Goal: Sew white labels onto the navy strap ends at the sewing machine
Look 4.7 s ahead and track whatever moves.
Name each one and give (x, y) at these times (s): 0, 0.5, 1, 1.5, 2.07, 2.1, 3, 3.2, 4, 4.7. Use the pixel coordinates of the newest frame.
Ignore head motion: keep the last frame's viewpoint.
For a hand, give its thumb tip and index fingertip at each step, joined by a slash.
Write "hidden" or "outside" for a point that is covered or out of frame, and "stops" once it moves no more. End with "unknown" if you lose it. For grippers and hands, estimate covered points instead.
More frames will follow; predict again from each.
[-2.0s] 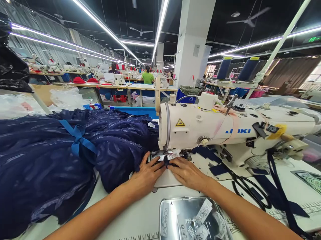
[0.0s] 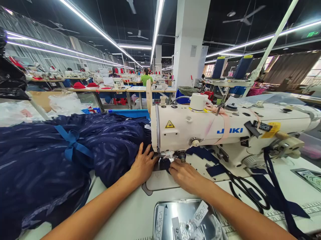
narrow navy strap end: hidden hidden hidden (144, 203) (161, 206) (160, 204) (148, 199) (142, 210) (149, 199) (153, 192)
white label: hidden hidden hidden hidden hidden hidden (163, 192) (149, 197) (159, 188) (159, 191)
left hand: (153, 162)/(159, 158) (154, 161)/(161, 155) (154, 164)/(157, 158) (139, 198)/(156, 189) (150, 192)/(159, 198) (151, 192)/(162, 197) (173, 190)/(162, 193) (166, 195)/(159, 198) (165, 194)/(158, 197) (164, 191)/(160, 196)
right hand: (176, 172)/(173, 176) (173, 173)/(170, 175) (176, 166)/(172, 167) (173, 169)/(173, 164) (210, 194)/(211, 198) (212, 197)/(212, 201) (184, 199)/(173, 195) (170, 209)/(158, 198) (158, 187)/(165, 189) (162, 186)/(165, 190)

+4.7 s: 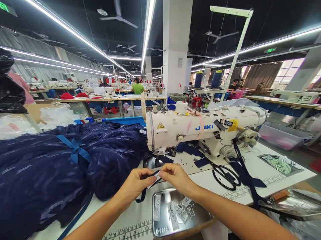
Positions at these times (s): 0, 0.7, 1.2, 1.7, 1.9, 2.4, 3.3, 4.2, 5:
narrow navy strap end: (150, 180) (159, 171) (158, 172) (156, 174) (157, 174) (158, 172) (157, 173) (159, 164) (159, 162)
white label: (155, 179) hidden hidden hidden hidden (156, 169) (157, 170) hidden hidden
navy fabric tab: hidden (192, 147) (181, 152) (161, 171) (160, 171) (163, 170) (161, 172) (160, 163) (162, 163)
left hand: (159, 177)/(157, 183) (158, 175)/(155, 177) (158, 176)/(154, 178) (154, 178)/(151, 182) (155, 178)/(151, 182) (156, 175)/(155, 178) (153, 178)/(151, 180) (159, 175)/(159, 177) (160, 169)/(160, 172)
right hand: (158, 175)/(160, 178) (193, 150)/(192, 150) (184, 156)/(181, 157) (162, 171)/(162, 169) (161, 172)/(162, 174) (162, 169)/(163, 174) (164, 177)/(160, 179) (169, 167)/(159, 165) (168, 163)/(159, 162)

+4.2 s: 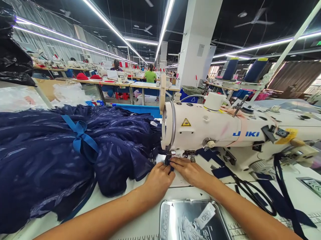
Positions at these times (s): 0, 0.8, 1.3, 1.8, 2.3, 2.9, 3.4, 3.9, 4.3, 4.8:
left hand: (169, 176)/(169, 179) (170, 171)/(170, 173) (158, 169)/(166, 170) (157, 173)/(168, 169) (158, 166)/(167, 166) (159, 171)/(168, 170) (156, 163)/(167, 163) (157, 162)/(162, 158) (156, 159)/(164, 156) (157, 159)/(165, 154)
right hand: (180, 170)/(170, 164) (180, 165)/(170, 161) (175, 175)/(169, 167) (176, 172)/(168, 169) (177, 171)/(169, 170) (177, 170)/(169, 168) (174, 171)/(170, 163) (177, 172)/(177, 165) (188, 173)/(182, 176) (185, 175)/(179, 177)

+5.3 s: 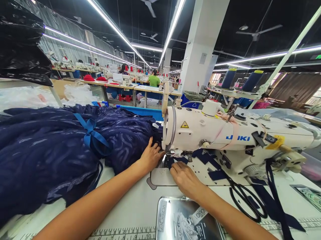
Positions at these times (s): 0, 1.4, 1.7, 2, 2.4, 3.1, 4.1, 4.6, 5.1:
large black scissors: (244, 198) (244, 198) (244, 198) (244, 198) (243, 195) (232, 193) (175, 185) (216, 190) (222, 192)
narrow navy strap end: (165, 160) (161, 152) (157, 144) (155, 140) (157, 150) (150, 157) (148, 159) (99, 162) (66, 205)
white label: hidden hidden hidden hidden hidden hidden hidden (97, 163) (63, 198)
navy fabric tab: (170, 162) hidden hidden hidden (160, 152) (157, 152) (154, 155) (125, 161) (79, 172)
left hand: (159, 156)/(165, 153) (159, 157)/(164, 153) (152, 145)/(155, 141) (149, 139)/(152, 136) (148, 153)/(156, 151) (149, 157)/(145, 161) (148, 160)/(144, 163) (96, 155)/(99, 154) (60, 185)/(57, 189)
right hand: (179, 174)/(174, 176) (182, 161)/(174, 160) unknown

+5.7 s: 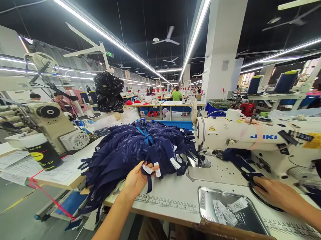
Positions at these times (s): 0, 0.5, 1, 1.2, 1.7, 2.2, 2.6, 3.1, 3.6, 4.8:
large black scissors: (261, 188) (261, 188) (232, 193) (228, 195) (215, 183) (212, 185) (231, 222) (224, 226) outside (288, 191)
narrow navy strap end: (149, 173) (148, 171) (168, 187) (169, 191) (167, 197) (167, 200) (165, 202) (163, 212) (168, 218) (187, 187)
navy fabric tab: (153, 155) (152, 154) (181, 190) (182, 196) (180, 204) (179, 211) (178, 216) (177, 230) outside (194, 200)
left hand: (145, 163)/(147, 163) (144, 163)/(146, 162) (168, 190)/(169, 193) (168, 196)/(169, 196) (163, 200)/(167, 200) (161, 204)/(166, 202) (163, 206)/(166, 208) (159, 227)/(171, 210) (161, 230)/(171, 224) (177, 186)/(190, 185)
right hand: (256, 184)/(258, 191) (256, 185)/(257, 190) (221, 181)/(226, 196) (217, 181)/(222, 197) (204, 176)/(214, 189) (199, 177)/(210, 187) (221, 209)/(231, 235) (209, 216)/(224, 234) outside (272, 187)/(267, 184)

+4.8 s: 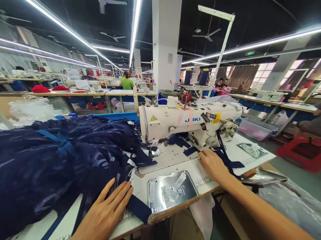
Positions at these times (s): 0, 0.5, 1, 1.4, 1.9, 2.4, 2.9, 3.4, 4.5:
narrow navy strap end: (131, 199) (140, 201) (149, 173) (153, 160) (152, 162) (151, 160) (151, 165) stops
navy fabric tab: (140, 209) (143, 209) (156, 170) (162, 153) (160, 158) (155, 156) (154, 162) (152, 165) (156, 160)
left hand: (118, 205)/(135, 193) (130, 206)/(145, 199) unknown
right hand: (199, 160)/(197, 159) (124, 159)/(124, 153) (162, 159)/(164, 160) (177, 156)/(176, 157) (178, 152)/(179, 154) (161, 163)/(161, 167) (160, 166)/(159, 169) (153, 163)/(148, 160) (153, 167)/(147, 163)

